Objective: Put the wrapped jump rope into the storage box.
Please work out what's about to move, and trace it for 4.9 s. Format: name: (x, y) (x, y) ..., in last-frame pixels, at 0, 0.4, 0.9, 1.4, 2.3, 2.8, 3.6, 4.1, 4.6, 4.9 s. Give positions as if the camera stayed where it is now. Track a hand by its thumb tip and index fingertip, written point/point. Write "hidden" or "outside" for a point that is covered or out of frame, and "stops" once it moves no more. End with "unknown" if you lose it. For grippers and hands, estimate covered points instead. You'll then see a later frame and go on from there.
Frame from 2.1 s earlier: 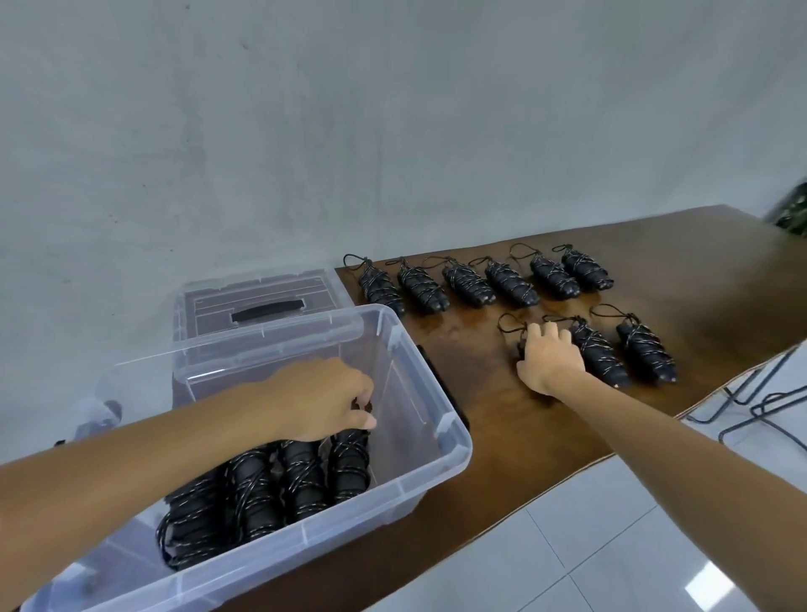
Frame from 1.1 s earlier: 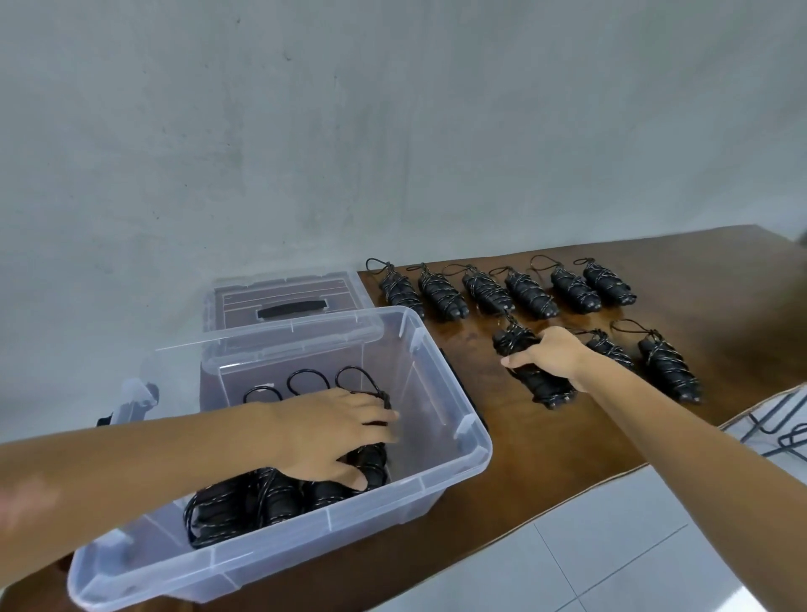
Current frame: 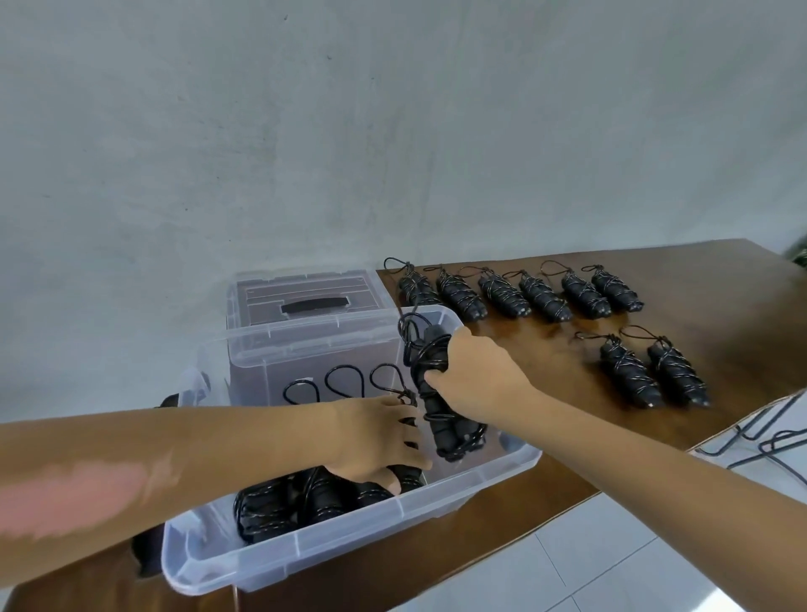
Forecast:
black wrapped jump rope: (444, 394) (446, 419) (434, 436) (431, 447) (430, 457) (428, 444) (428, 437) stops
left hand: (404, 482)/(427, 453) (400, 480)/(421, 447) (404, 478)/(425, 446) (402, 480)/(416, 448) (413, 494)/(386, 431) (403, 439)/(379, 412) (534, 327)/(508, 331) (633, 339)/(602, 348) (642, 362)/(621, 370) (647, 369)/(616, 370)
right hand: (433, 370)/(455, 366) (432, 395)/(443, 381) (427, 411)/(425, 392) (416, 417)/(416, 416) (412, 400)/(405, 403) (420, 407)/(429, 402) (542, 313)/(537, 322) (639, 339)/(634, 352) (661, 368)/(679, 352) (666, 370)/(680, 352)

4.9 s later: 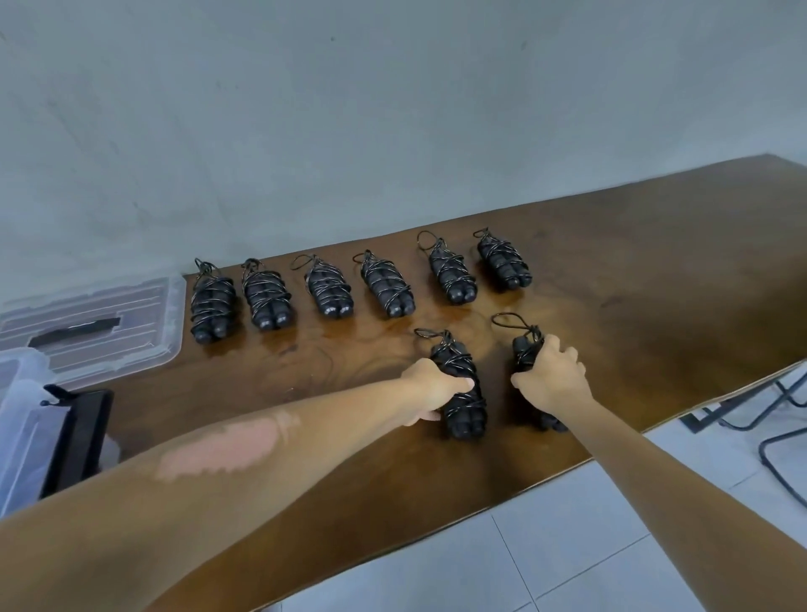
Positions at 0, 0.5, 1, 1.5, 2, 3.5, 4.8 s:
black wrapped jump rope: (459, 387) (423, 382) (174, 366) outside outside outside outside
black wrapped jump rope: (538, 382) (494, 376) (304, 362) outside outside outside outside
left hand: (474, 381)/(447, 380) (441, 378)/(422, 373) (179, 367)/(150, 360) outside outside outside outside
right hand: (513, 377)/(546, 346) (475, 366)/(500, 325) (287, 350)/(294, 290) outside outside outside outside

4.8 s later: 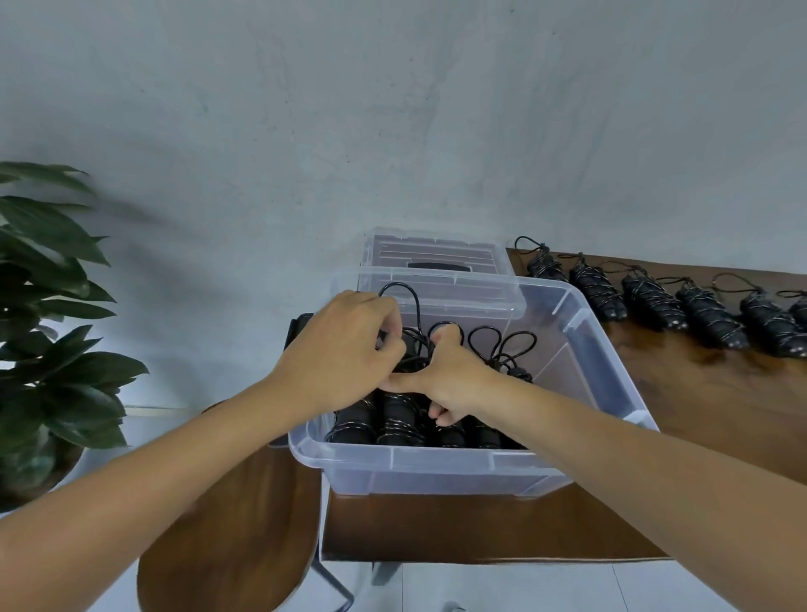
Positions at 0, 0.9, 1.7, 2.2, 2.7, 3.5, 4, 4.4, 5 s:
black wrapped jump rope: (357, 414) (393, 379) stops
black wrapped jump rope: (405, 401) (414, 416) stops
black wrapped jump rope: (547, 268) (547, 268) (552, 286) (531, 293) (548, 289) (580, 223) (499, 367) (478, 390) (459, 400)
black wrapped jump rope: (598, 290) hidden (604, 290) (591, 294) (611, 276) (690, 207) (611, 308) (553, 362) (517, 392)
left hand: (390, 335)/(395, 344) (523, 258)/(521, 273) (573, 266)/(574, 267) (570, 282)/(539, 275) (583, 279)/(559, 280) (617, 206)/(605, 211) (532, 340)/(530, 334) (513, 371)/(486, 374) (495, 366)/(450, 351)
right hand: (372, 382)/(429, 340) (559, 270)/(552, 274) (612, 279)/(615, 265) (589, 294)/(601, 266) (619, 266)/(614, 253) (707, 188)/(651, 191) (603, 250)/(573, 268) (548, 303)/(538, 303) (497, 346)/(516, 349)

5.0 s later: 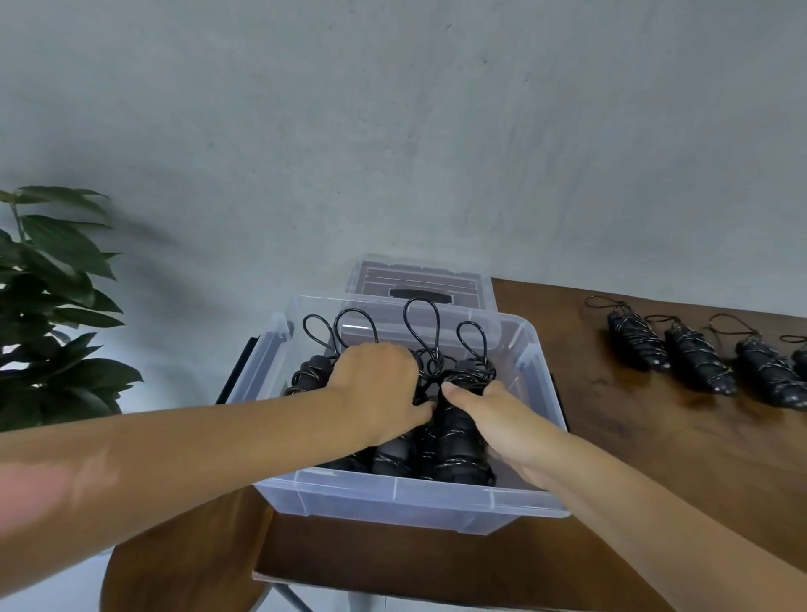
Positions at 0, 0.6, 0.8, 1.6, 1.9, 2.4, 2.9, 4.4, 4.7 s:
black wrapped jump rope: (401, 427) (400, 432) (398, 438) (388, 446) stops
black wrapped jump rope: (463, 423) (464, 429) (461, 430) (430, 433) (430, 447) stops
black wrapped jump rope: (637, 338) (637, 338) (637, 338) (637, 338) (637, 338) (637, 338) (630, 333) (591, 310) (559, 353)
left hand: (435, 395)/(395, 377) (433, 395)/(398, 365) (434, 393)/(397, 356) (417, 352)/(400, 338) (460, 379)/(453, 388) (465, 388)/(471, 370) (464, 393)/(475, 369) (458, 398)/(483, 400) (453, 399)/(467, 405)
right hand: (436, 374)/(471, 379) (438, 381)/(466, 388) (440, 393)/(455, 394) (416, 385)/(422, 398) (446, 413)/(438, 423) (566, 321)/(551, 323) (622, 357)/(629, 326) (627, 317)/(620, 268) (594, 349)/(555, 302)

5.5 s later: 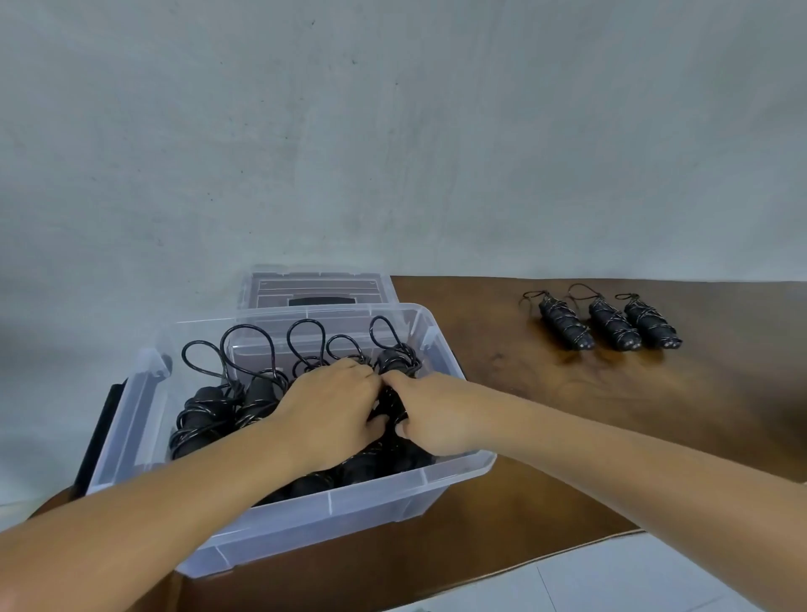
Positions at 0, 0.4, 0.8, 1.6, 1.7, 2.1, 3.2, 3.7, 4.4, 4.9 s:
black wrapped jump rope: (403, 406) (397, 406) (395, 407) (393, 417) (391, 418) (401, 413) hidden hidden hidden hidden
black wrapped jump rope: (566, 323) (566, 323) (566, 323) (566, 323) (566, 323) (566, 323) (566, 323) (573, 323) (555, 317) (533, 273)
black wrapped jump rope: (614, 324) (614, 324) (614, 324) (614, 324) (614, 324) (614, 324) (614, 324) (617, 325) (609, 322) (600, 284)
left hand: (385, 411)/(370, 403) (396, 417)/(389, 374) (395, 420)/(377, 373) (375, 449)/(382, 359) (374, 449)/(382, 360) (378, 414)/(388, 368) (591, 310)/(571, 310) (582, 309)/(565, 318) (573, 312)/(549, 309) (551, 269)/(531, 271)
right hand: (404, 417)/(388, 388) (402, 421)/(403, 377) (398, 437)/(390, 378) (397, 450)/(400, 403) (393, 454)/(396, 404) (392, 437)/(377, 359) (615, 315)/(608, 307) (604, 314)/(617, 301) (605, 318)/(608, 307) (609, 272)/(588, 256)

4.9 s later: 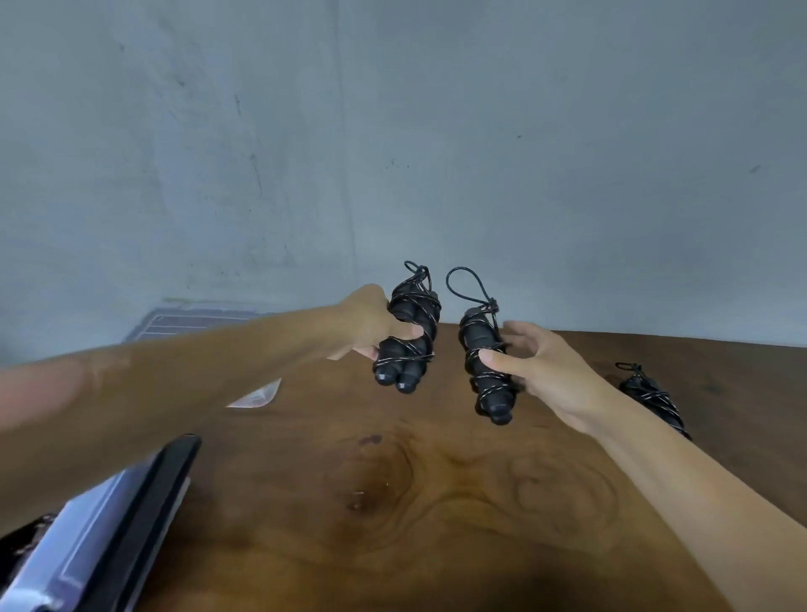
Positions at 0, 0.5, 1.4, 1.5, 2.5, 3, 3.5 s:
black wrapped jump rope: (407, 334) (187, 335) hidden hidden outside outside outside
black wrapped jump rope: (487, 363) (289, 367) outside outside outside outside outside
left hand: (419, 333)/(402, 332) (182, 331)/(175, 319) unknown
right hand: (477, 350)/(496, 316) (278, 355)/(316, 305) outside outside unknown

